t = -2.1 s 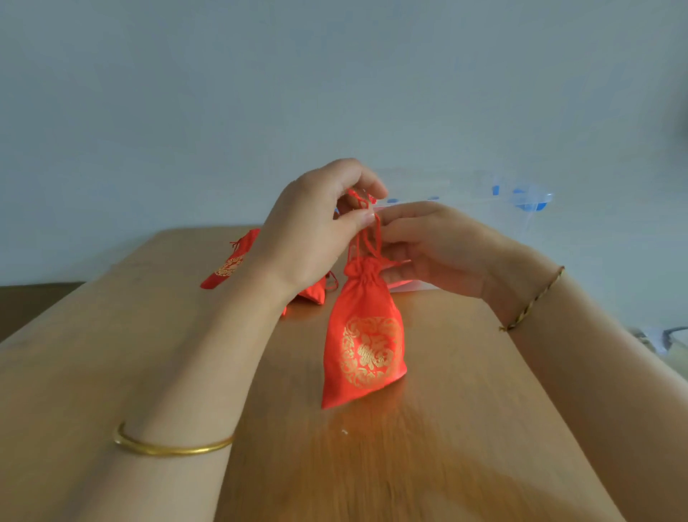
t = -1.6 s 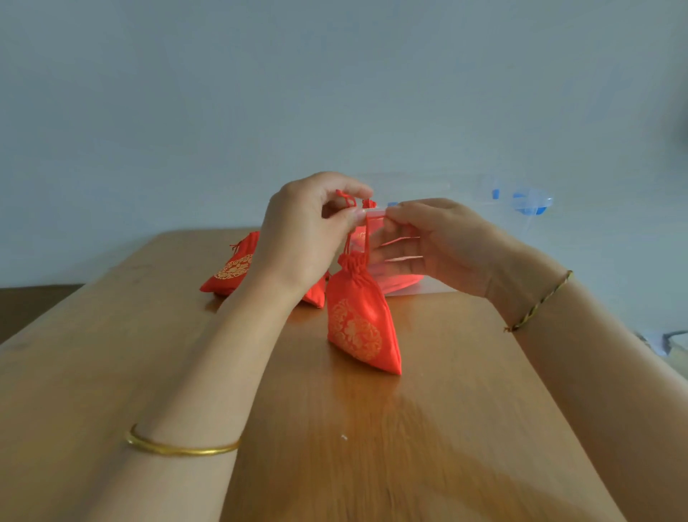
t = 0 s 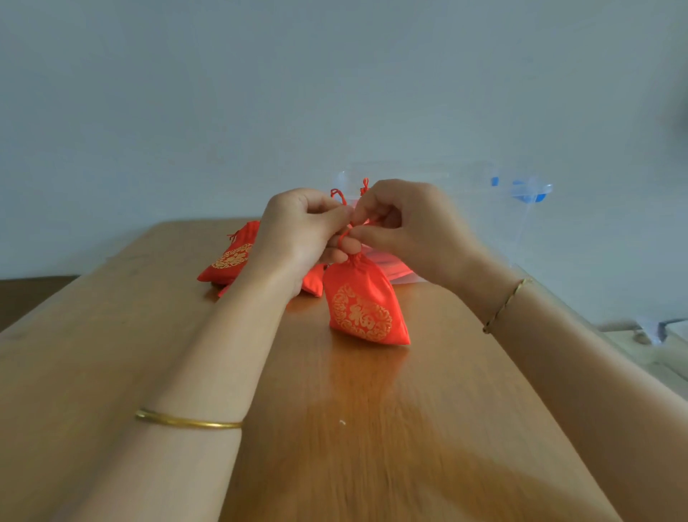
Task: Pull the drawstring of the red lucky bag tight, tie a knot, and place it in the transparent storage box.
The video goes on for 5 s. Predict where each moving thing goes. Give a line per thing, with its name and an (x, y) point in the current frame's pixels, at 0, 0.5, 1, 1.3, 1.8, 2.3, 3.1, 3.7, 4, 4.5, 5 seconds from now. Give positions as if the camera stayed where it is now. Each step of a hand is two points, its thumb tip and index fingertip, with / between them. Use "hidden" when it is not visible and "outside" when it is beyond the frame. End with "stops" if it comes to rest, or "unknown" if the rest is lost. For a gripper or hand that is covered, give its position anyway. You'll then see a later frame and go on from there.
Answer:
red lucky bag with gold emblem: (364, 305) (365, 306) (370, 295) (352, 293) (368, 268) (375, 190) (443, 255) stops
small plain red bag: (313, 281) (313, 281) (313, 281) (313, 281) (313, 281) (313, 281) (321, 260) (371, 314) (376, 327) (361, 324) (366, 305)
left hand: (351, 209)/(354, 216) (352, 195)/(356, 190) (367, 224)/(366, 221) (332, 210)/(336, 214) (324, 202)/(327, 202) (305, 253)/(289, 240) (315, 253)/(324, 241) (353, 313)/(361, 297) (319, 293)/(329, 296) (280, 288)/(286, 295) (260, 269)/(268, 294)
right hand: (352, 231)/(352, 223) (370, 226)/(381, 235) (362, 223)/(375, 230) (384, 245)/(400, 246) (365, 251)/(366, 250) (375, 184)/(391, 189) (392, 143)/(380, 149) (395, 307)/(398, 315) (411, 295)/(412, 306) (433, 282)/(441, 297) (457, 265)/(463, 273)

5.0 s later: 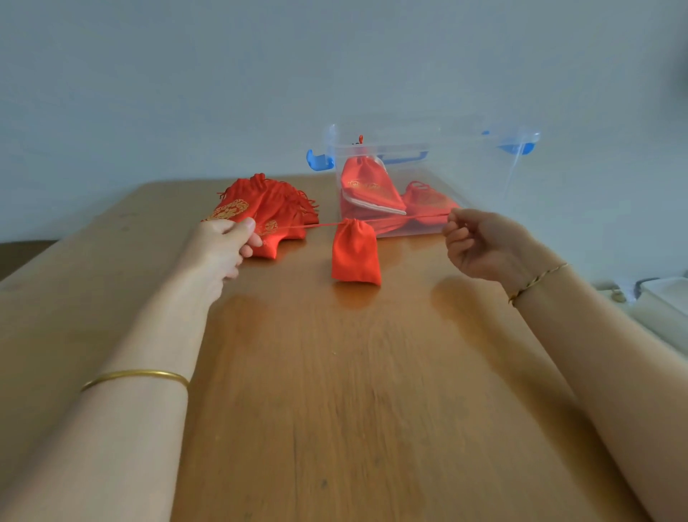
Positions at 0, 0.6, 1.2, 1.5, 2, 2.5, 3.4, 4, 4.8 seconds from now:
small plain red bag: (356, 253) (366, 256) (360, 248) (343, 234) (349, 246) (368, 231) (341, 237) (349, 242) (347, 242)
left hand: (252, 218)/(261, 241) (354, 146)/(365, 148) (361, 148)/(372, 156) (352, 147)/(361, 144) (352, 164)/(370, 138) (347, 164)/(356, 146) (326, 155)/(333, 169) (349, 183)/(357, 194) (347, 182)/(353, 190)
right hand: (444, 213)/(450, 219) (382, 101)/(383, 127) (371, 130)/(364, 164) (365, 152)/(375, 174) (351, 182)/(341, 183) (363, 164)/(365, 177) (403, 181)/(399, 190) (377, 170)/(370, 174) (353, 195)/(347, 190)

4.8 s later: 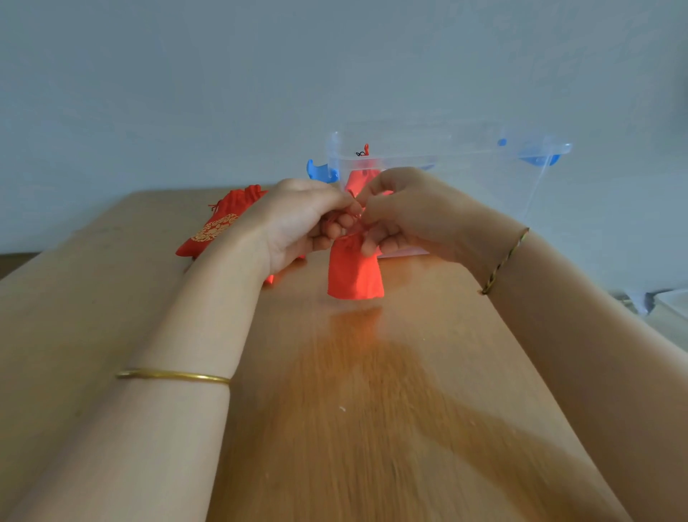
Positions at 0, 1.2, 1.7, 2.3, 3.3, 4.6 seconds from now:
small plain red bag: (355, 269) (359, 259) (370, 247) (355, 241) (421, 205) (421, 205)
red lucky bag with gold emblem: hidden hidden hidden hidden (261, 238) (355, 282)
left hand: (355, 200)/(362, 210) (361, 201)/(360, 191) (370, 216)/(365, 208) (339, 196)/(343, 207) (259, 247)/(270, 241) (336, 212)/(321, 194)
right hand: (362, 215)/(355, 209) (364, 216)/(375, 222) (364, 207)/(378, 210) (347, 236)/(356, 220) (431, 152)/(418, 163) (374, 259)/(370, 247)

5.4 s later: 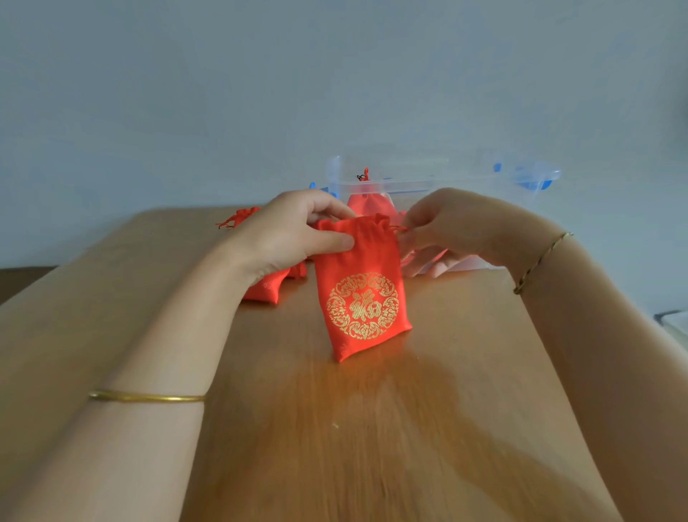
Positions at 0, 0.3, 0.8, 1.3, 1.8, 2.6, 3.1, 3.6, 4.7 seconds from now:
red lucky bag with gold emblem: (362, 288) (362, 287) (363, 284) (365, 262) (348, 269) (354, 280) (345, 291) (345, 296) (346, 269)
left hand: (354, 243)/(363, 220) (313, 250)/(321, 241) (283, 230)/(282, 233) (250, 192)/(254, 217) (320, 134)/(344, 156) (367, 170)/(373, 173) (356, 182)/(359, 167) (360, 179)/(384, 137) (284, 177)/(277, 190)
right hand: (396, 247)/(397, 252) (409, 230)/(410, 235) (434, 224)/(436, 235) (474, 215)/(477, 235) (394, 133)/(397, 168) (371, 162)/(385, 195) (376, 180)/(379, 219) (358, 199)/(337, 206) (386, 165)/(396, 185)

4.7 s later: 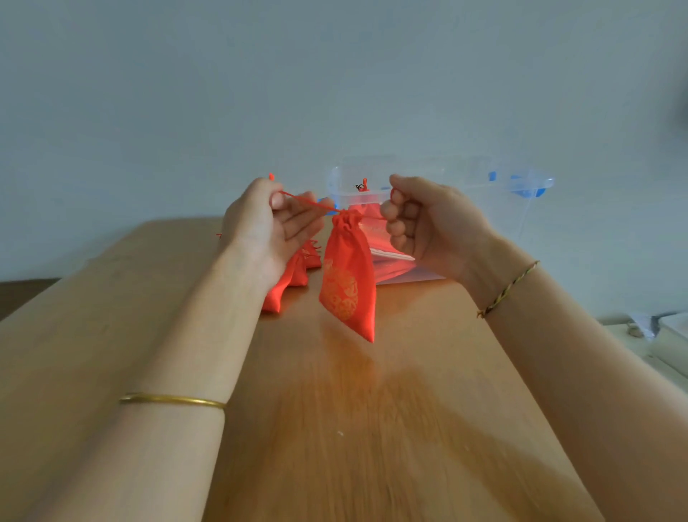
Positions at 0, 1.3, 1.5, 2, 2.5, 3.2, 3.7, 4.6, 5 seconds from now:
red lucky bag with gold emblem: (348, 278) (359, 293) (357, 287) (368, 289) (365, 285) (354, 279) (396, 192) (420, 224) (431, 238)
red lucky bag with gold emblem: (233, 259) (233, 259) (233, 259) (233, 259) (233, 259) hidden hidden (284, 255) (341, 309)
left hand: (286, 189)/(280, 202) (349, 203)/(344, 208) (346, 204)/(343, 208) (382, 203)/(367, 193) (364, 213)/(365, 203) (330, 208)/(333, 215) (313, 173)/(318, 174) (272, 230)/(285, 230) (319, 286)/(330, 276)
right hand: (385, 177)/(395, 195) (345, 227)/(355, 212) (348, 222)/(347, 213) (366, 216)/(375, 222) (363, 216)/(371, 215) (340, 248)/(354, 240) (415, 181)/(416, 173) (370, 235)/(367, 246) (359, 268)/(356, 266)

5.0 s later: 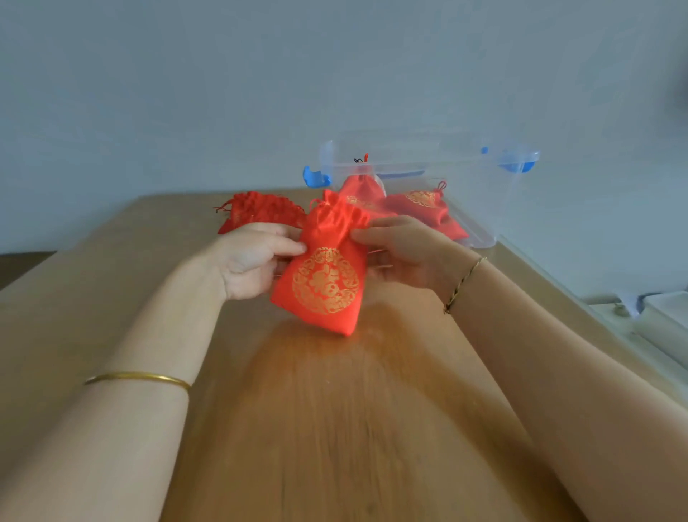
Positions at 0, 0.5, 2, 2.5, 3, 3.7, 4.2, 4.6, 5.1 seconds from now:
red lucky bag with gold emblem: (327, 269) (358, 261) (336, 255) (338, 267) (347, 269) (333, 275) (361, 249) (337, 235) (329, 242)
left hand: (309, 253)/(319, 243) (315, 218)/(318, 224) (234, 180)/(247, 207) (340, 160)/(347, 157) (348, 150)/(361, 160) (347, 159)/(365, 128) (335, 143)/(343, 141) (289, 130)/(303, 195) (333, 165)/(336, 178)
right hand: (348, 237)/(345, 235) (370, 219)/(369, 218) (441, 199)/(438, 217) (362, 109)/(360, 144) (352, 150)/(360, 181) (343, 174)/(334, 181) (361, 150)/(363, 171) (384, 141)/(395, 154) (381, 150)/(388, 161)

